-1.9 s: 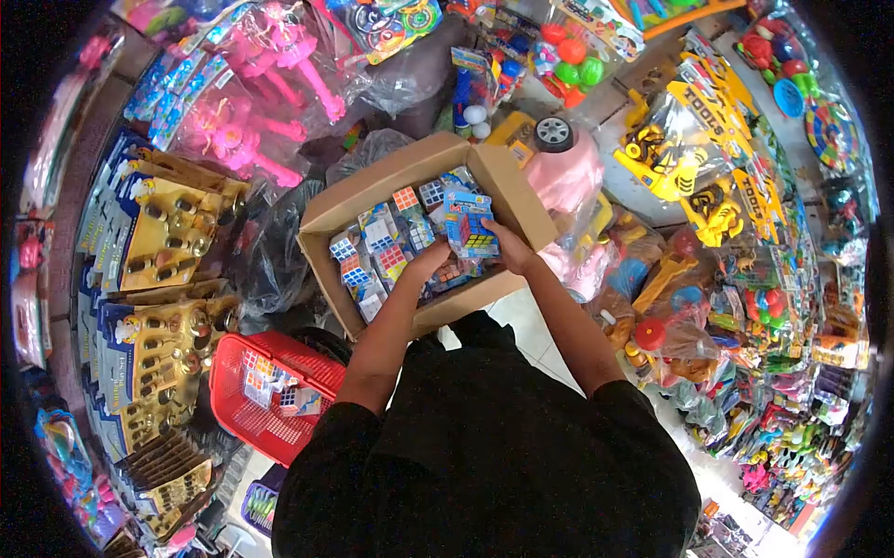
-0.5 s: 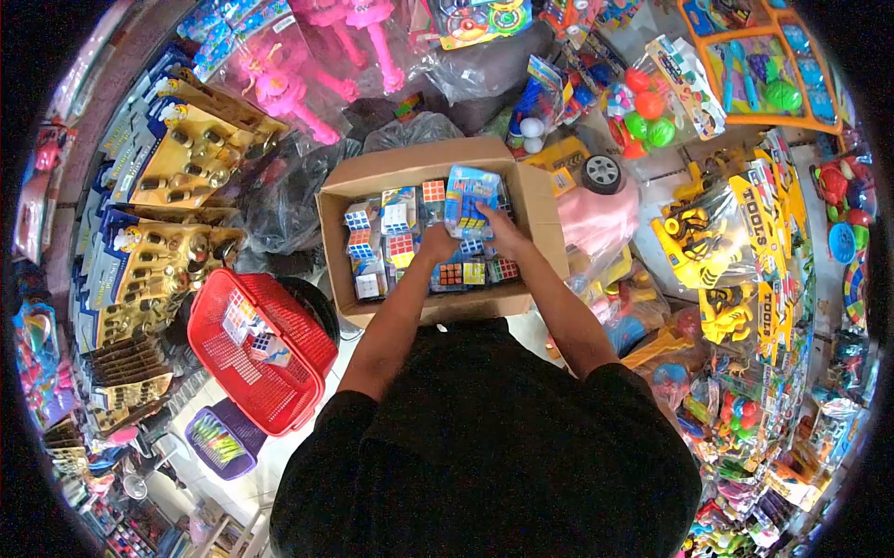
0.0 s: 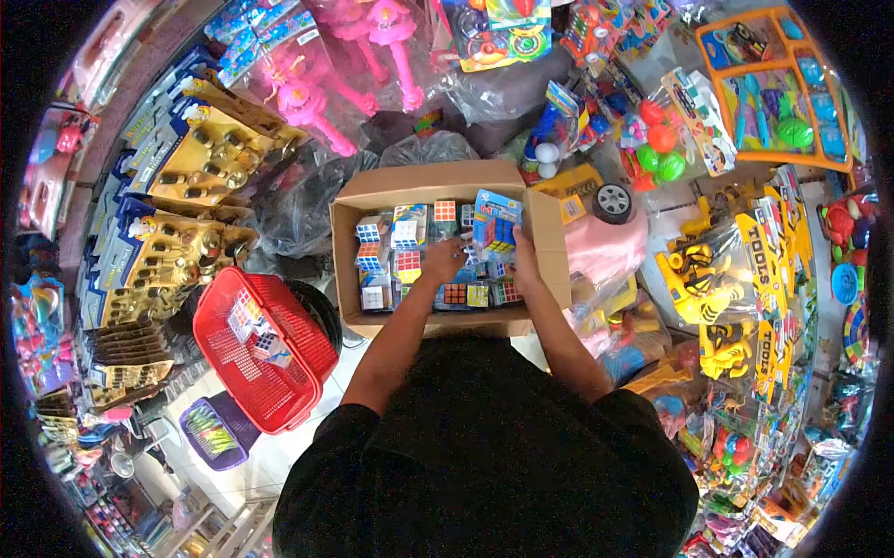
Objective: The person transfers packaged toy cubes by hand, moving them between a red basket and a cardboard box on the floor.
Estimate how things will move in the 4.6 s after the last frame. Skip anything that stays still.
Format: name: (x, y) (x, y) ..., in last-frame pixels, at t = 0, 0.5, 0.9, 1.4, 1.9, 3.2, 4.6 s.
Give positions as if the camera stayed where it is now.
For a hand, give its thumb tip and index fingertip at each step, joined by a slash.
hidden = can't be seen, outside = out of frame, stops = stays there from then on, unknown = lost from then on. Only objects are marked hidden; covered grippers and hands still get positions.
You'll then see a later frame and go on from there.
left hand: (464, 257)/(462, 244) (473, 270)/(462, 248) (460, 263)/(453, 242) (472, 256)/(476, 221) (438, 291)/(438, 279) (370, 445)/(367, 434) (223, 389)/(219, 380)
right hand: (516, 228)/(504, 233) (503, 245)/(496, 246) (486, 221)/(486, 240) (487, 234)/(508, 220) (483, 279)/(493, 272) (391, 463)/(389, 456) (278, 360)/(282, 350)

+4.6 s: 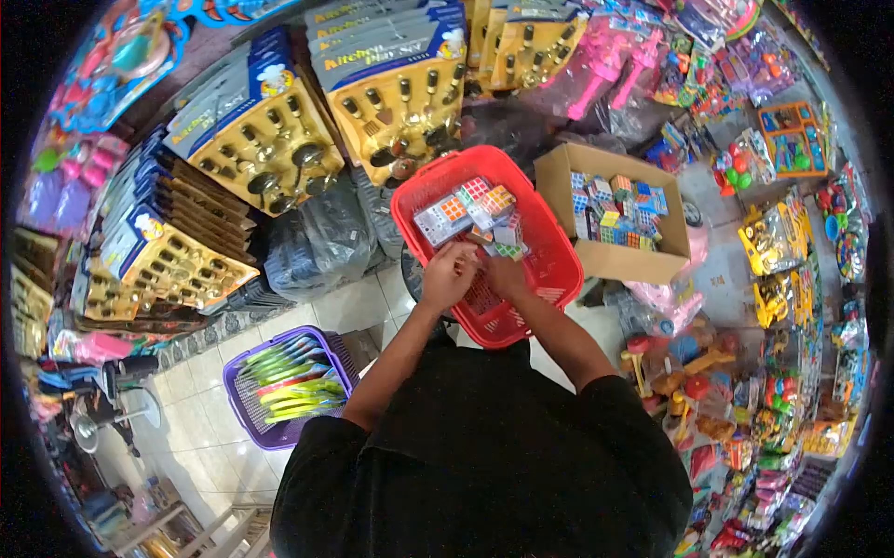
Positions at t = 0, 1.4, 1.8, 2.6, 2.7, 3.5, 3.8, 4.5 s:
green-faced cube in white and blue card pack: (441, 222) (432, 222) (447, 213) (405, 233) (406, 231) (439, 226) (469, 233) (628, 289)
small wrapped yellow and orange cube: (496, 202) (498, 203) (472, 234) (421, 247) (422, 244) hidden hidden hidden
orange-faced cube in colourful blister pack: hidden (494, 245) (494, 245) (494, 245) (494, 245) (475, 241) (501, 251) (664, 314)
left hand: (473, 262)/(474, 248) (432, 235)/(424, 222) (448, 241)/(438, 221) (408, 258)/(400, 241) (409, 256)/(400, 239) (447, 260)/(434, 236) (469, 257)/(458, 240) (627, 312)/(613, 292)
right hand: (485, 270)/(487, 261) (497, 215)/(515, 199) (465, 253)/(484, 224) (483, 215)/(491, 202) (492, 200)/(495, 193) (488, 198)/(487, 183) (516, 241)/(517, 208) (667, 346)/(679, 309)

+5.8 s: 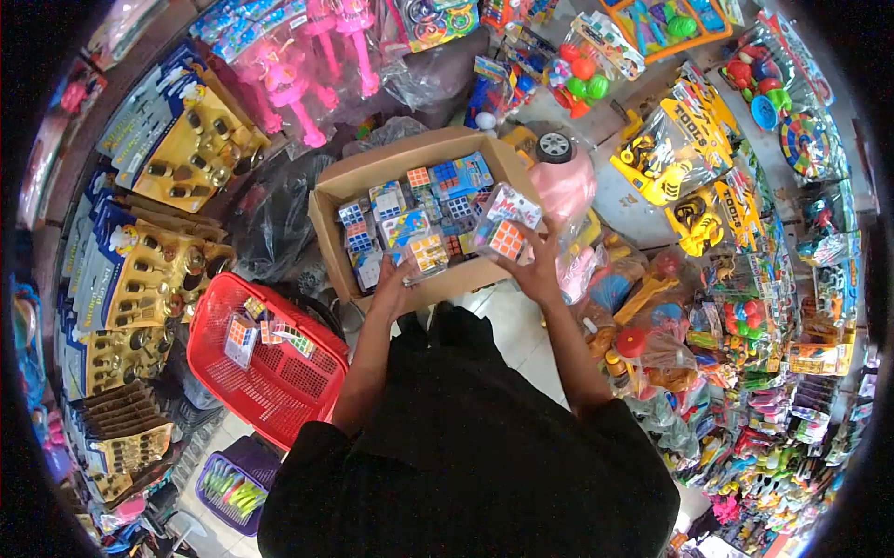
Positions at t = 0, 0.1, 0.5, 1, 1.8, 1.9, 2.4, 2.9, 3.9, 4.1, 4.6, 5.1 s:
green-faced cube in white and blue card pack: (411, 241) (410, 240) (408, 224) (450, 199) (483, 192) (481, 194) (488, 197) stops
small wrapped yellow and orange cube: (429, 252) (423, 250) (418, 230) (462, 209) (509, 156) (509, 155) (474, 159) stops
orange-faced cube in colourful blister pack: (507, 226) (506, 214) (483, 216) (489, 222) (499, 230) (499, 230) (499, 230) (499, 230) (499, 230) (499, 230) (499, 230) hidden
left hand: (410, 260)/(401, 246) (405, 256)/(398, 244) (405, 232)/(396, 224) (453, 205)/(438, 199) (488, 194)/(473, 187) (489, 199)/(472, 195) (491, 204)/(466, 197) (438, 225)/(436, 228) (432, 342)/(427, 345) (433, 362)/(426, 367) (410, 409)/(407, 408) (368, 453)/(375, 446)
right hand: (495, 261)/(513, 224) (499, 245)/(513, 211) (496, 236)/(486, 212) (494, 212)/(482, 183) (517, 161)/(515, 135) (516, 160)/(514, 135) (480, 163)/(470, 148) (473, 176)/(469, 155) (448, 353)/(452, 344) (458, 369)/(457, 362) (462, 426)/(456, 420) (409, 435)/(406, 430)

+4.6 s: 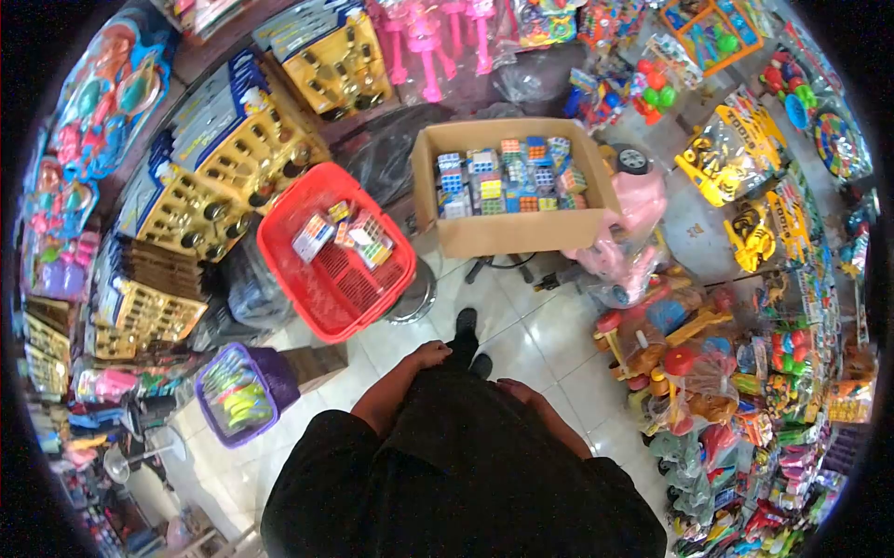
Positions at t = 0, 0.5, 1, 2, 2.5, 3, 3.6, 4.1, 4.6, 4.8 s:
red and blue cube in white card pack: (363, 229) (363, 229) (363, 229) (363, 227) (319, 224) (289, 231) (294, 228) hidden hidden hidden
green-faced cube in clear blister pack: (374, 248) (374, 248) (374, 248) (374, 248) (374, 248) (370, 249) (340, 226) (292, 219) (248, 231) (239, 237)
left hand: (453, 351)/(448, 353) (400, 355)/(409, 357) (282, 251)/(298, 248) (354, 230)/(357, 229) (306, 224)/(313, 225) (277, 229)/(290, 225) (281, 230)/(289, 218) (260, 234)/(279, 218) (222, 253)/(240, 235) (216, 259)/(232, 241)
right hand: (497, 389)/(493, 384) (447, 358)/(443, 360) (334, 256)/(334, 256) (361, 233)/(367, 231) (345, 226)/(354, 222) (360, 266)/(380, 242) (325, 238)/(337, 228) (284, 215)/(293, 215) (349, 240)/(366, 232) (351, 244)/(364, 233)

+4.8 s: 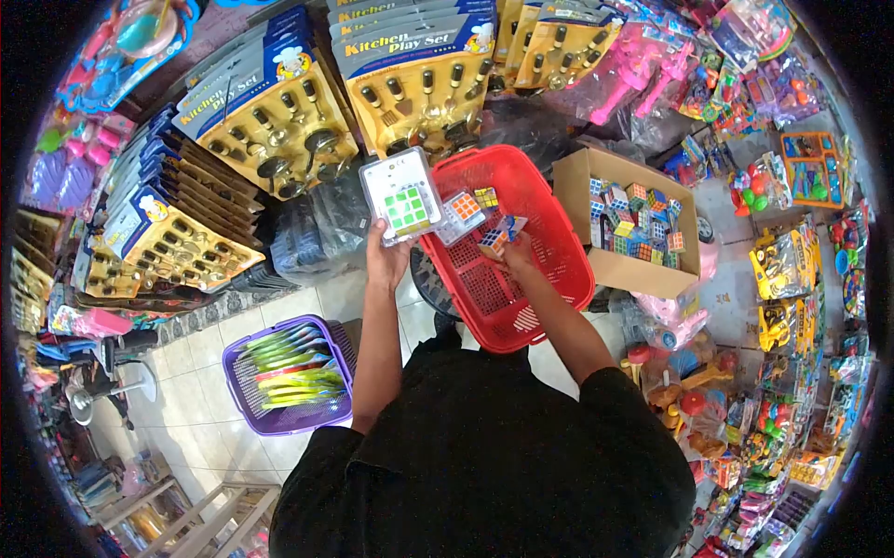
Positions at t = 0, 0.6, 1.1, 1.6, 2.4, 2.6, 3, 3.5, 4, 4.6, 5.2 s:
red and blue cube in white card pack: hidden (637, 244) (702, 327) (705, 301) (644, 212) (631, 214) (644, 214) (652, 221) (649, 228) (655, 241) (654, 245)
green-faced cube in clear blister pack: (401, 197) (571, 220) (675, 317) (678, 295) (626, 226) (615, 219) (628, 226) (633, 231) stops
small cube in bag with blue header: (500, 237) (588, 274) (663, 311) (669, 292) hidden hidden hidden hidden hidden hidden hidden
left hand: (379, 221)/(397, 200) (556, 236)/(554, 207) (667, 320)/(668, 302) (675, 300)/(663, 278) (615, 223)/(613, 232) (602, 229)/(594, 234) (627, 225)/(615, 226) (626, 233)/(618, 228) (621, 253)/(620, 228) (651, 256)/(651, 231) (648, 256)/(647, 234)
right hand: (501, 241)/(512, 232) (661, 264)/(643, 242) (710, 346)/(707, 328) (711, 320)/(694, 306) (656, 215)/(638, 218) (643, 213)/(626, 219) (656, 214)/(643, 218) (661, 226)/(648, 227) (660, 232)/(648, 233) (664, 254)/(668, 239) (666, 252)/(672, 235)

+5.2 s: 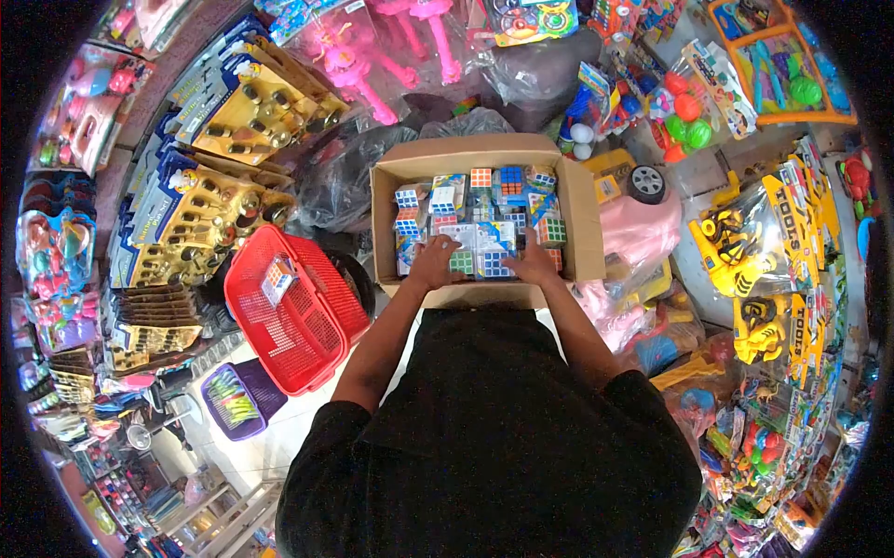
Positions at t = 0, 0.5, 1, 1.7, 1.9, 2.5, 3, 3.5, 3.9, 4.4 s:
orange-faced cube in white-backed blister pack: (278, 280) (278, 280) (278, 280) (278, 280) (278, 280) (277, 281) (273, 278) (251, 315) (270, 322) (274, 324)
small yellow-faced cube in wrapper: (297, 256) (297, 256) (297, 256) (297, 256) (297, 256) (297, 256) (297, 256) (297, 256) (287, 268) (254, 286)
left hand: (459, 277)/(458, 248) (440, 316)/(437, 309) (406, 388)/(403, 384) (384, 422)/(387, 418) (321, 418)/(336, 416) (269, 298)/(277, 294) (261, 300)/(262, 297) (249, 320)/(246, 322) (262, 332)/(266, 325) (262, 332)/(270, 324)
right hand: (505, 260)/(524, 229) (460, 330)/(461, 320) (476, 353)/(484, 347) (384, 402)/(391, 391) (308, 397)/(315, 392) (279, 275)/(293, 261) (277, 274)/(285, 270) (265, 287)/(269, 286) (290, 278)/(280, 260) (253, 299)/(250, 278)

